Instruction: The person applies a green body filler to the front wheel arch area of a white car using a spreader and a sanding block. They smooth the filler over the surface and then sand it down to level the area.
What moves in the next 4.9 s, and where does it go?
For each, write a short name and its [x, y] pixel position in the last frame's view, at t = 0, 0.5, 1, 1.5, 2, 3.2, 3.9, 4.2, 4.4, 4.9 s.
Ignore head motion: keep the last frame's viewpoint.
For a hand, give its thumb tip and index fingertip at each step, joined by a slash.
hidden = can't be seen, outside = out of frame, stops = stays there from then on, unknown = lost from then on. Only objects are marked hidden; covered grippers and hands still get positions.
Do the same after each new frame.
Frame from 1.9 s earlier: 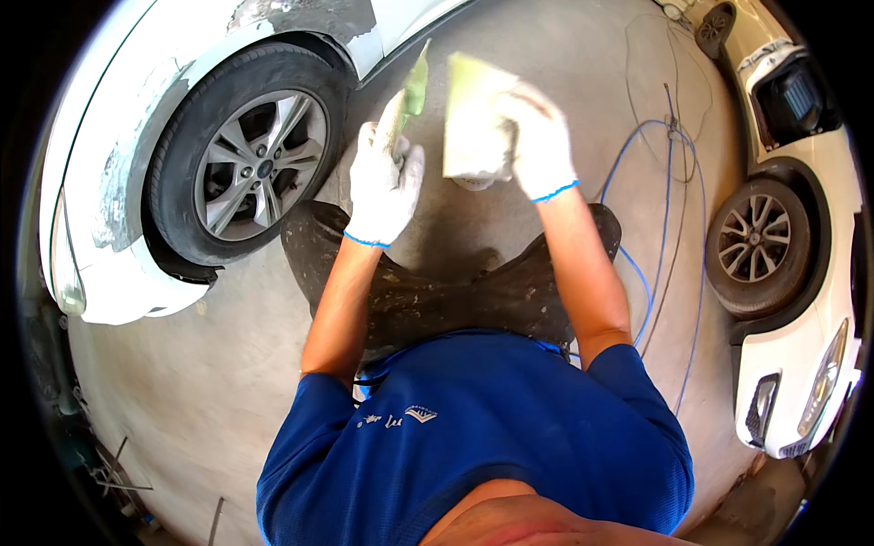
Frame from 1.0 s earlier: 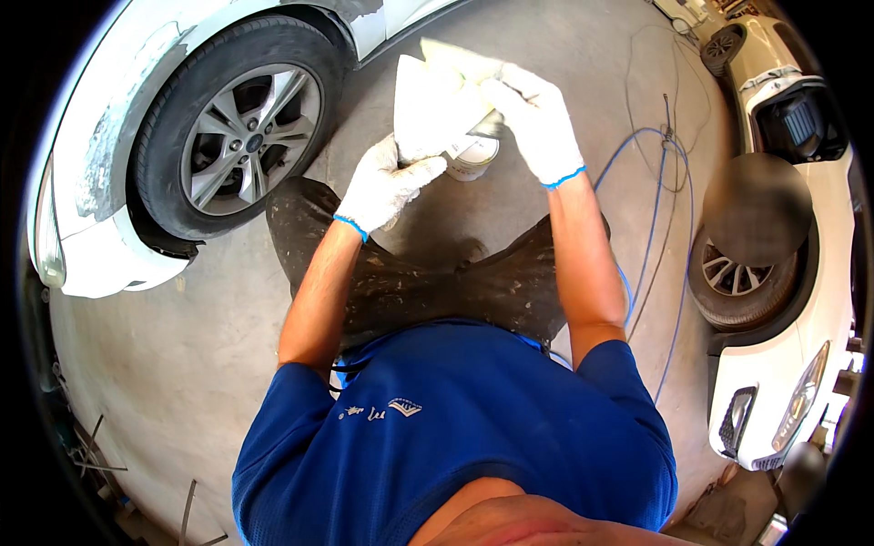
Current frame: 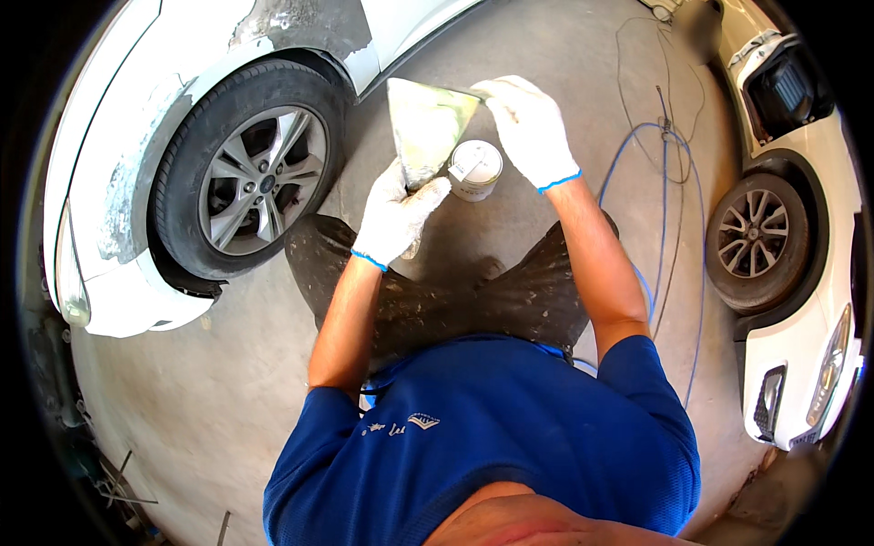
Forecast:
putty knife with handle and green filler: [423, 142] [417, 124] [423, 152] [408, 144] [420, 143] [411, 156] [410, 145] [420, 143] [396, 131] [419, 159]
small flat filler spreader: [464, 91] [463, 131] [456, 84] [432, 100] [449, 91] [435, 97] [410, 133] [442, 88] [485, 108] [462, 128]
left hand: [445, 184]/[438, 153] [410, 168]/[403, 120] [441, 193]/[435, 177] [431, 182]/[424, 148] [442, 188]/[434, 156] [430, 195]/[423, 175] [433, 182]/[424, 148] [440, 186]/[434, 158] [423, 177]/[412, 144] [400, 190]/[411, 144]
right hand: [493, 104]/[481, 90] [477, 110]/[456, 95] [483, 97]/[471, 90] [473, 127]/[458, 107] [479, 99]/[463, 88] [458, 113]/[447, 105] [455, 126]/[438, 111] [473, 99]/[457, 86] [499, 102]/[494, 91] [485, 107]/[466, 93]

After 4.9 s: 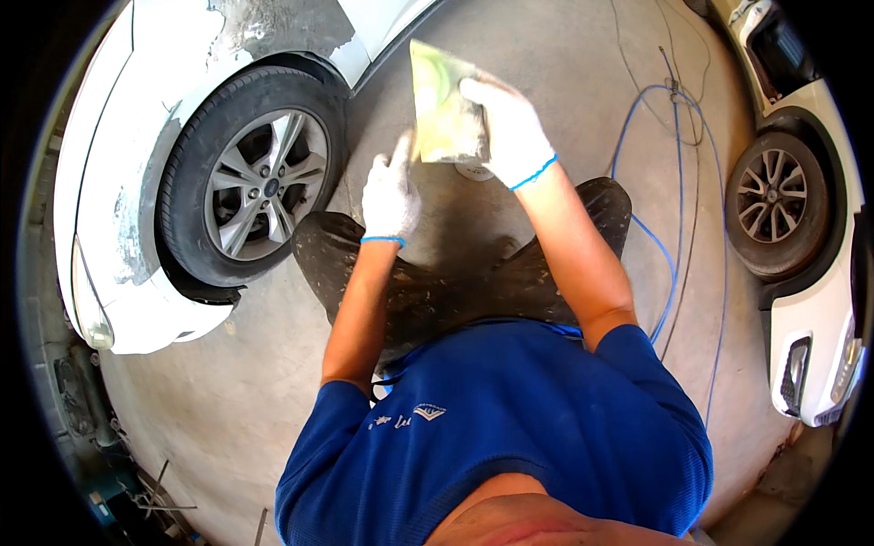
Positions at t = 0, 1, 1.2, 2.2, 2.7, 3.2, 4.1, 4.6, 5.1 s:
putty knife with handle and green filler: [414, 145] [401, 124] [400, 128] [414, 143] [406, 132] [403, 123] [414, 105] [414, 134] [413, 134]
small flat filler spreader: [448, 109] [407, 83] [386, 92] [445, 101] [445, 96] [397, 79] [451, 137] [461, 45] [428, 72]
left hand: [399, 178]/[404, 132] [426, 165]/[417, 133] [430, 169]/[422, 135] [402, 177]/[397, 139] [430, 165]/[423, 142] [438, 156]/[428, 123] [408, 149]/[396, 98] [430, 175]/[422, 163] [430, 170]/[422, 149]
right hand: [469, 85]/[448, 74] [440, 106]/[417, 90] [439, 93]/[415, 82] [468, 75]/[449, 59] [457, 94]/[442, 83] [434, 105]/[414, 96] [461, 102]/[437, 93] [486, 53]/[473, 33] [461, 81]/[442, 64]

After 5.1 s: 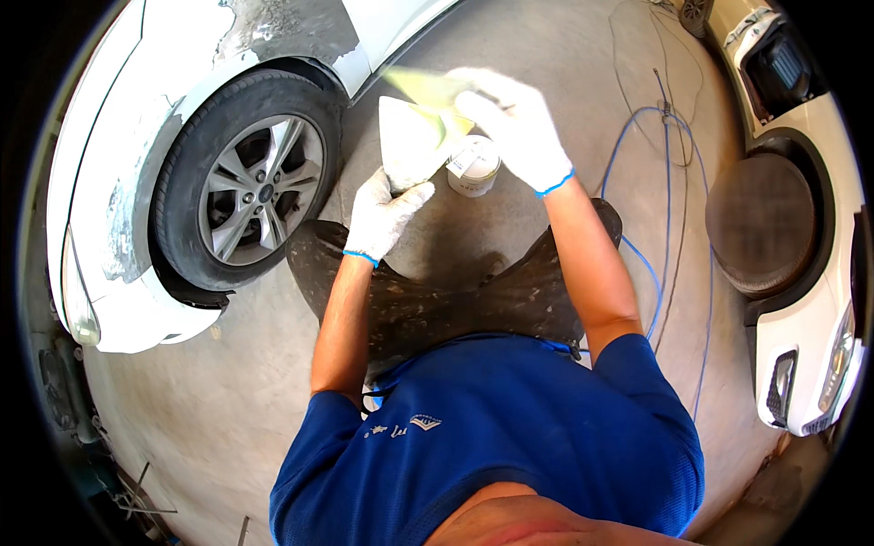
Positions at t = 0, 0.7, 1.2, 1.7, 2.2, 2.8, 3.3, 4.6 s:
putty knife with handle and green filler: [412, 150] [382, 146] [381, 158] [426, 188] [397, 180] [407, 157] [373, 69] outside
small flat filler spreader: [434, 90] [463, 118] [464, 113] [456, 130] [452, 165] [447, 91] [445, 118] outside
left hand: [427, 187]/[420, 165] [412, 183]/[402, 174] [415, 193]/[404, 193] [438, 229]/[434, 216] [418, 220]/[415, 209] [418, 183]/[409, 182] [398, 87]/[390, 91] unknown
right hand: [466, 101]/[448, 83] [477, 115]/[466, 102] [487, 105]/[472, 93] [469, 116]/[456, 101] [454, 138]/[440, 138] [461, 81]/[456, 84] [455, 104]/[444, 109] outside

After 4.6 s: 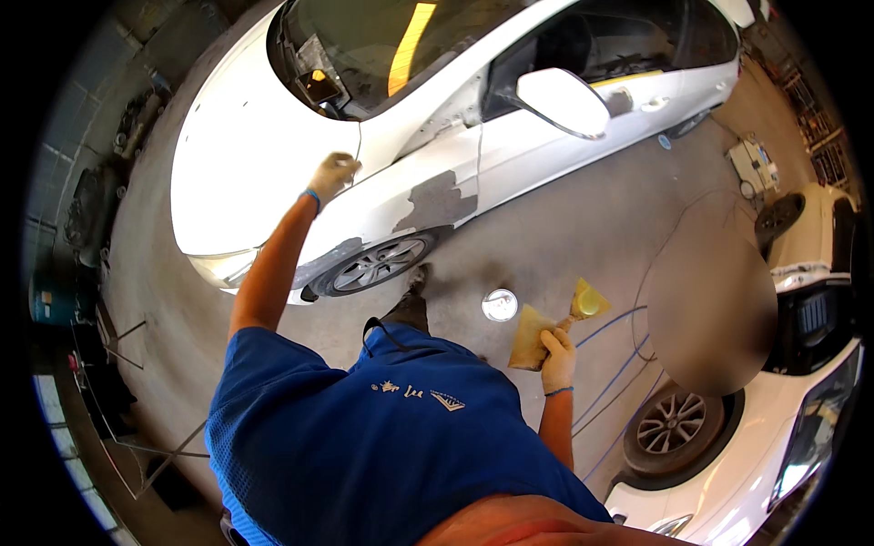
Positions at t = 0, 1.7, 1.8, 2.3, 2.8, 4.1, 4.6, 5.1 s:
putty knife with handle and green filler: [584, 304] [518, 218] [517, 217] [521, 219] [521, 205] [526, 209] [525, 215] [523, 222]
small flat filler spreader: [531, 339] [472, 250] [470, 250] [469, 250] [471, 237] [477, 242] [475, 246] [473, 251]
long narrow dark metal blade: hidden [325, 83] [327, 82] [327, 83] [331, 88] [341, 71] [326, 87] [312, 103]
wide stained metal blade: hidden [345, 108] [345, 108] [341, 103] [342, 101] [348, 58] [342, 70] [336, 84]
left hand: [360, 162]/[352, 159] [327, 64]/[312, 72] [330, 60]/[315, 72] [321, 74]/[314, 70] [317, 70]/[311, 70] [357, 17]/[360, 5] unknown
right hand: [547, 333]/[544, 334] [488, 243]/[488, 245] [485, 242]/[485, 244] [483, 245]/[483, 248] [484, 234]/[483, 238] [492, 236]/[495, 241] [489, 242]/[492, 245] [488, 246]/[492, 250]

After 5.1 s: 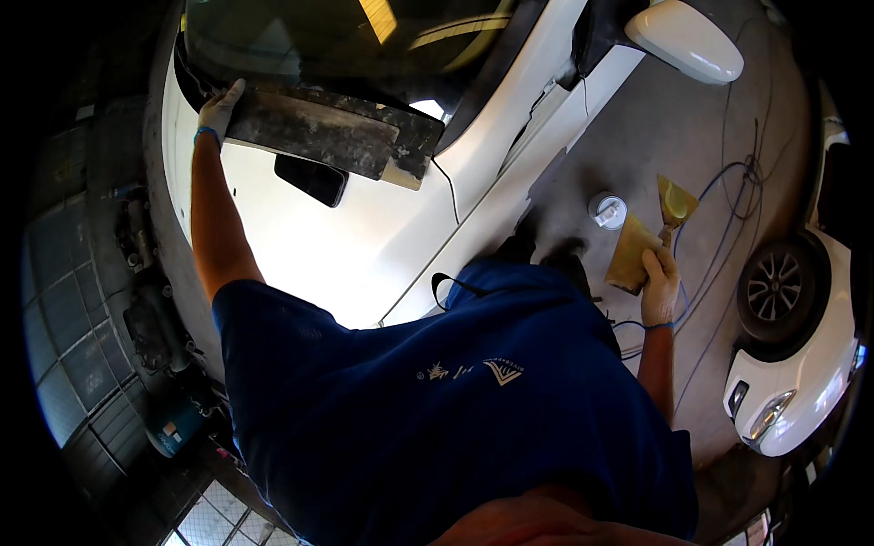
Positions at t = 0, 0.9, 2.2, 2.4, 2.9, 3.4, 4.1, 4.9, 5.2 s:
putty knife with handle and green filler: [673, 209] [660, 195] [676, 231] [673, 235] [683, 238] [691, 271] [635, 251] [622, 217] [625, 216]
small flat filler spreader: [631, 254] [618, 242] [632, 271] [631, 272] [646, 274] [657, 298] [608, 282] [608, 252] [608, 254]
long narrow dark metal blade: [311, 132] [329, 136] [299, 141] [302, 129] [427, 294] [556, 347] [526, 297] [573, 342] [527, 334]
wide stained metal blade: [358, 131] [364, 135] [383, 150] [377, 161] [377, 161] hidden hidden hidden hidden
left hand: [238, 83]/[233, 90] [278, 81]/[280, 100] [263, 111]/[259, 116] [242, 100]/[243, 100] [344, 236]/[347, 179] [544, 322]/[567, 286] [534, 327]/[531, 320] [566, 346]/[559, 345] [521, 340]/[513, 338]
right hand: [649, 252]/[646, 243] [637, 239]/[634, 230] [649, 270]/[645, 261] [647, 274]/[644, 263] [661, 273]/[657, 262] [669, 295]/[665, 294] [616, 284]/[616, 282] [614, 250]/[613, 249] [614, 250]/[612, 249]

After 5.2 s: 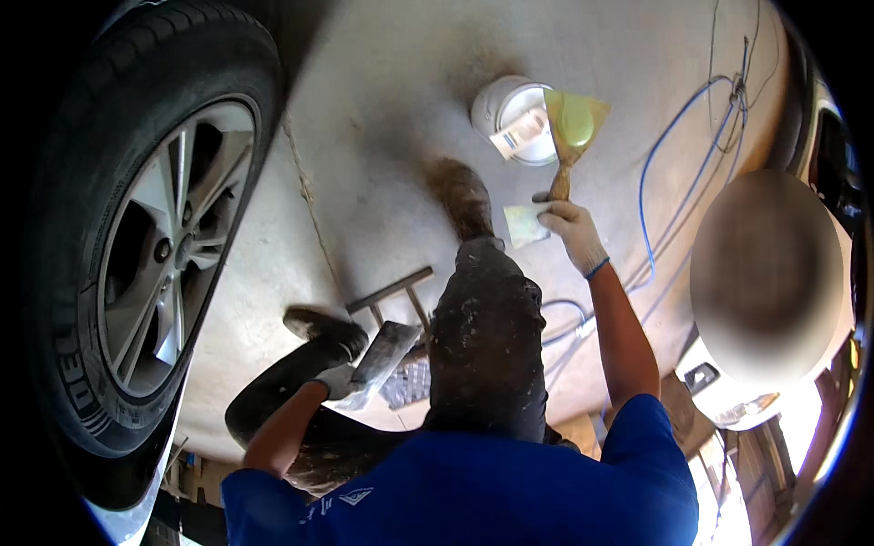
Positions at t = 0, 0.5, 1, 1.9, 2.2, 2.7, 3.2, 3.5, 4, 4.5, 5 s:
putty knife with handle and green filler: [572, 134] [568, 155] [541, 145] [499, 150] [499, 150] hidden hidden hidden hidden hidden hidden
small flat filler spreader: [527, 224] [532, 181] [504, 168] [487, 55] [473, 1] [289, 397] [275, 449] [251, 438] [274, 434] [270, 420] [266, 403]
long narrow dark metal blade: [378, 362] [286, 301] [261, 357] [265, 315] [267, 301] [266, 442] [284, 468] [299, 438] [317, 402] [298, 429] [295, 414]
left hand: [365, 387]/[356, 377] [301, 331]/[287, 343] [284, 375]/[278, 351] [290, 373]/[298, 362] [272, 351]/[272, 339] [267, 451]/[255, 433] [257, 466]/[275, 464] [288, 434]/[312, 432] [272, 390]/[298, 377] [288, 438]/[284, 413] [265, 422]/[271, 400]
right hand: [542, 216]/[537, 210] [541, 180]/[535, 171] [516, 158]/[506, 145] [521, 59]/[515, 37] [502, 0]/outside [239, 396]/[234, 357] [249, 461]/[257, 441] [240, 446]/[251, 428] [281, 441]/[276, 426] [260, 426]/[262, 406] [283, 412]/[281, 399]

